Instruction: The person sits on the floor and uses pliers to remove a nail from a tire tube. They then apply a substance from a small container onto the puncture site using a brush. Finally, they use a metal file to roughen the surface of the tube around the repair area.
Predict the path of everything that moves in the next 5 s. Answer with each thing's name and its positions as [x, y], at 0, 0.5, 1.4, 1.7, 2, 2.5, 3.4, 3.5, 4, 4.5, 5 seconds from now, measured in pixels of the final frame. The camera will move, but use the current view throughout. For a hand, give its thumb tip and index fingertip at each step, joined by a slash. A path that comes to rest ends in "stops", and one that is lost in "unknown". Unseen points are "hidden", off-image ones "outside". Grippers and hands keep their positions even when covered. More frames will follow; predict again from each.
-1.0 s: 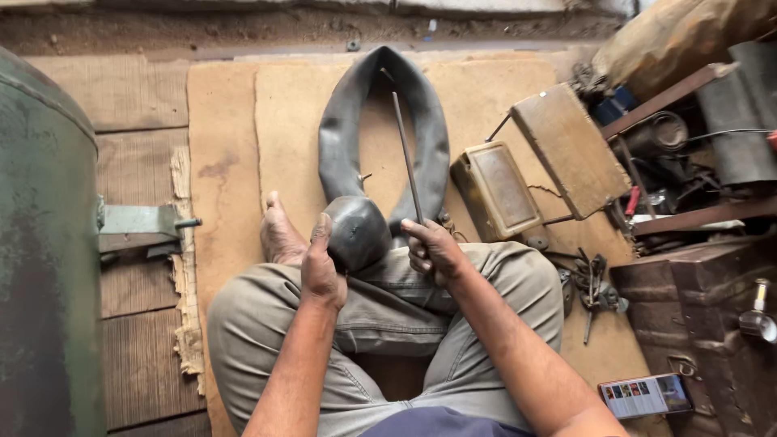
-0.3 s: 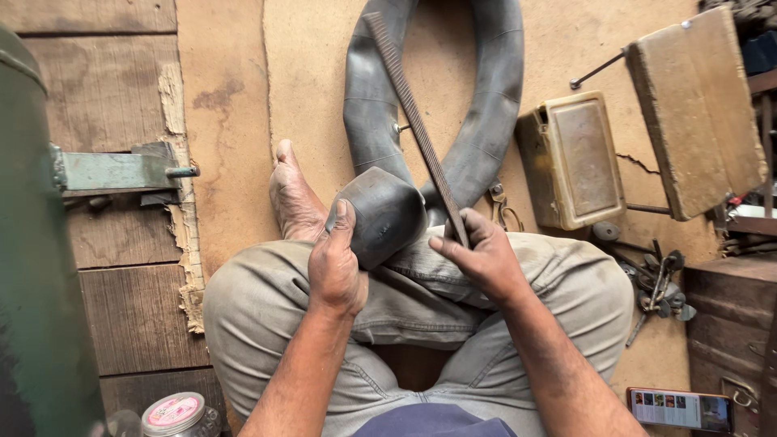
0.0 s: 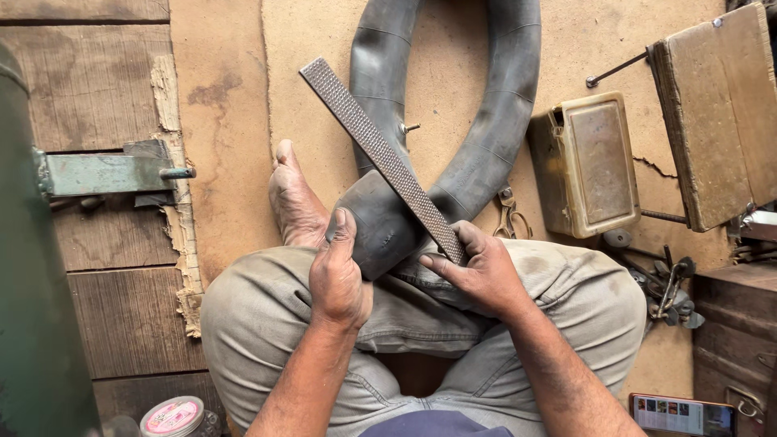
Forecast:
flat metal file: [381, 158] [388, 157] [387, 222] [401, 188] [405, 233] [412, 250] [383, 177] [398, 191] [382, 155] [361, 163] [419, 241]
dark rubber inner tube: [379, 218] [381, 234] [390, 237] [386, 240] [387, 238] [384, 244] [381, 245] [379, 238] [378, 244] [375, 247] [385, 239]
left hand: [339, 212]/[369, 194] [346, 227]/[380, 208] [360, 225]/[377, 207] [355, 228]/[377, 210] [361, 225]/[377, 201] [359, 232]/[376, 207] [349, 241]/[309, 199] [346, 237]/[354, 206] [348, 237]/[365, 213] [347, 241]/[350, 209] [356, 234]/[372, 216]
right hand: [426, 262]/[443, 252] [422, 249]/[442, 250] [437, 314]/[445, 267] [449, 275]/[459, 227] [465, 320]/[467, 271] [464, 342]/[466, 292] [415, 279]/[428, 232] [432, 285]/[443, 241] [417, 259]/[427, 215] [397, 254]/[409, 206] [453, 334]/[461, 290]

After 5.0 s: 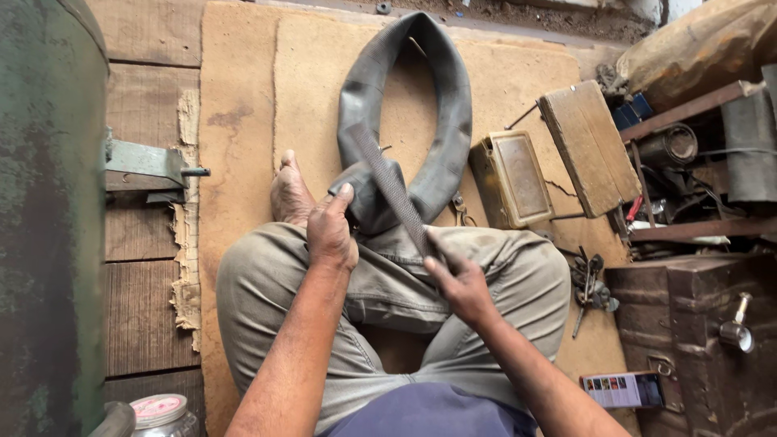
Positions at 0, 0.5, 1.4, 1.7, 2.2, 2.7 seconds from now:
flat metal file: [393, 192] [377, 195] [359, 153] [357, 181] [340, 150] [367, 178]
left hand: [347, 190]/[357, 182] [342, 187]/[353, 178] [347, 189]/[353, 179] [346, 190]/[351, 179] [346, 189]/[351, 177] [346, 190]/[343, 173]
right hand: [424, 261]/[426, 231] [413, 264]/[415, 231] [398, 231]/[401, 200] [402, 254]/[404, 219] [382, 222]/[385, 189] [401, 242]/[404, 212]

